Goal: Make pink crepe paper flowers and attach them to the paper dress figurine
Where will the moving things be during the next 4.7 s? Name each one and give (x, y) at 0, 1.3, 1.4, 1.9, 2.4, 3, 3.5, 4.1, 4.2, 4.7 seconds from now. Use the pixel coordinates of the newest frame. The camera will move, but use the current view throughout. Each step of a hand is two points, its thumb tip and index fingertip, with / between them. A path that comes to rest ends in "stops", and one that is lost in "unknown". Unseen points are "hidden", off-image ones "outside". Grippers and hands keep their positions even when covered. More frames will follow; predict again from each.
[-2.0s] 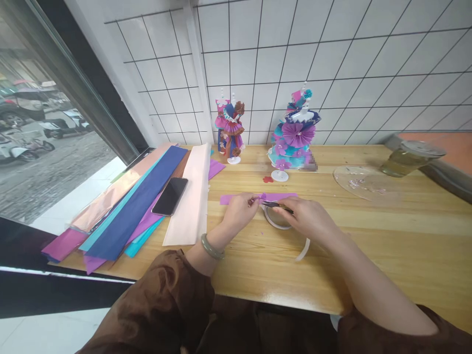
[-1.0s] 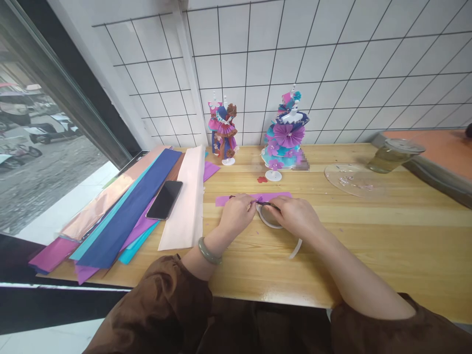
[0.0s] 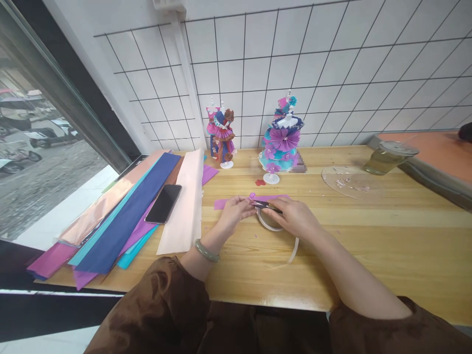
pink-purple pleated crepe paper flower: (252, 197) (248, 195) (252, 196) (266, 204) (265, 206) (264, 208) (265, 205) (263, 202) (263, 201) (265, 206)
yellow and black thread snips: (271, 207) (313, 205) stops
left hand: (252, 199)/(251, 201) (249, 198)/(248, 200) (252, 199)/(252, 202) (263, 208)/(265, 213) (261, 209)/(263, 214) (257, 204)/(264, 215) (255, 200)/(263, 204) (261, 206)/(262, 199) (262, 205)/(262, 199) (269, 210)/(268, 204)
right hand: (267, 210)/(264, 202) (283, 209)/(276, 210) (280, 205)/(271, 202) (266, 208)/(261, 202) (269, 215)/(262, 199) (268, 212)/(262, 210) (272, 204)/(266, 204) (270, 202)/(263, 195) (269, 203)/(264, 194) (266, 208)/(262, 198)

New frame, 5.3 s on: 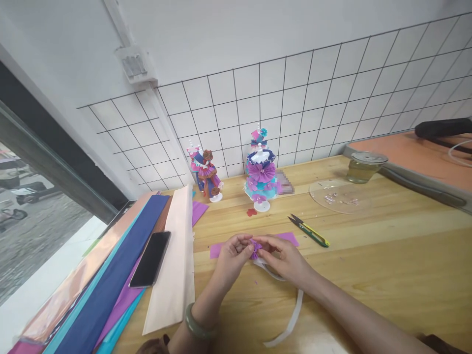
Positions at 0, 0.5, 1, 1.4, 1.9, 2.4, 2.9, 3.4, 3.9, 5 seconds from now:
pink-purple pleated crepe paper flower: (255, 248) (258, 249) (251, 245) (256, 248) (255, 247) (255, 247) (247, 241) (244, 240) (244, 239) (247, 244)
yellow and black thread snips: (309, 231) (309, 231) (309, 231) (309, 231) (309, 231) (309, 231) (303, 228) (288, 216) (266, 245) (264, 247)
left hand: (255, 247)/(254, 239) (259, 252)/(257, 241) (249, 246)/(250, 242) (256, 250)/(254, 238) (255, 249)/(254, 242) (251, 246)/(253, 238) (251, 249)/(249, 238) (248, 249)/(245, 240) (248, 248)/(244, 239) (252, 251)/(250, 238)
right hand: (260, 251)/(251, 241) (262, 250)/(252, 242) (264, 244)/(258, 233) (261, 245)/(256, 242) (260, 244)/(258, 242) (259, 243)/(257, 243) (297, 230)/(303, 227) (294, 221)/(288, 219) (265, 240)/(265, 252) (261, 249)/(267, 257)

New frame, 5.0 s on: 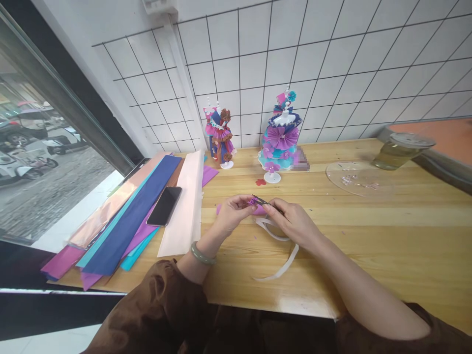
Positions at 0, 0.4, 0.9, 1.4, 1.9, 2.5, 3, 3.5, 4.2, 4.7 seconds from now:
pink-purple pleated crepe paper flower: (253, 203) (253, 204) (253, 203) (252, 200) (255, 202) (258, 204) (259, 205) stops
yellow and black thread snips: (270, 206) (270, 207) (269, 206) (301, 196) (317, 203) stops
right hand: (266, 208)/(270, 217) (266, 208)/(272, 216) (269, 208)/(274, 217) (297, 193)/(304, 201) (279, 198)/(275, 196) (268, 206)/(263, 206) (268, 207)/(264, 205) (268, 207)/(266, 209) (268, 204)/(268, 208) (270, 201)/(270, 203)

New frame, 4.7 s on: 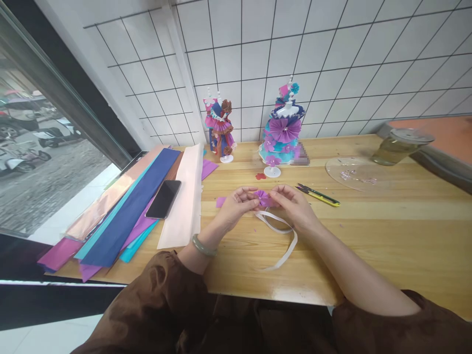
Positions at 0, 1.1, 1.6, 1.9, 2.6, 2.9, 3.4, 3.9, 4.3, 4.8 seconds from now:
left hand: (260, 203)/(258, 191) (264, 208)/(264, 195) (259, 202)/(258, 188) (256, 198)/(254, 183) (259, 200)/(253, 180) stops
right hand: (271, 193)/(271, 196) (273, 194)/(268, 196) (269, 198)/(264, 199) (270, 195)/(263, 188) (266, 199)/(263, 187) (267, 200)/(260, 190) (267, 197)/(262, 196) (270, 195)/(264, 196) (265, 199)/(264, 201) (265, 199)/(264, 202)

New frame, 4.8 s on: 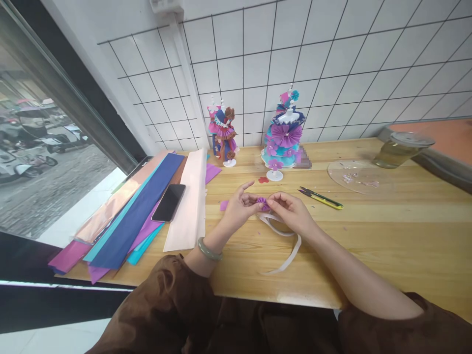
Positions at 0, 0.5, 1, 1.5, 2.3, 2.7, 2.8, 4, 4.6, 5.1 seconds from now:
pink-purple pleated crepe paper flower: (263, 205) (262, 203) (264, 202) (264, 203) (264, 204) (263, 202) (265, 202) (267, 200) (266, 203) (273, 199)
right hand: (269, 201)/(268, 204) (267, 205)/(265, 195) (268, 203)/(268, 192) (273, 199)/(271, 189) (269, 204)/(269, 189) (267, 203)/(267, 190) (268, 204)/(267, 190) stops

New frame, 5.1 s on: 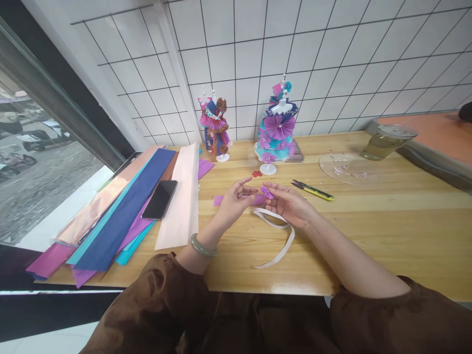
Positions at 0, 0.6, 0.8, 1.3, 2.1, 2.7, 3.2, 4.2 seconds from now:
pink-purple pleated crepe paper flower: (267, 193) (267, 201) (258, 195) (249, 191) stops
yellow and black thread snips: (313, 191) (313, 191) (313, 191) (306, 189) (270, 191) (268, 193) (269, 193) (314, 186)
left hand: (258, 197)/(253, 179) (268, 207)/(271, 202) (260, 197)/(261, 192) (251, 191)/(252, 189) (255, 193)/(255, 192) stops
right hand: (270, 191)/(265, 185) (264, 199)/(257, 196) (272, 190)/(267, 187) (312, 195)/(310, 195) (268, 192)/(258, 190) (267, 194)/(256, 192) (266, 194)/(257, 195) (307, 185)/(310, 191)

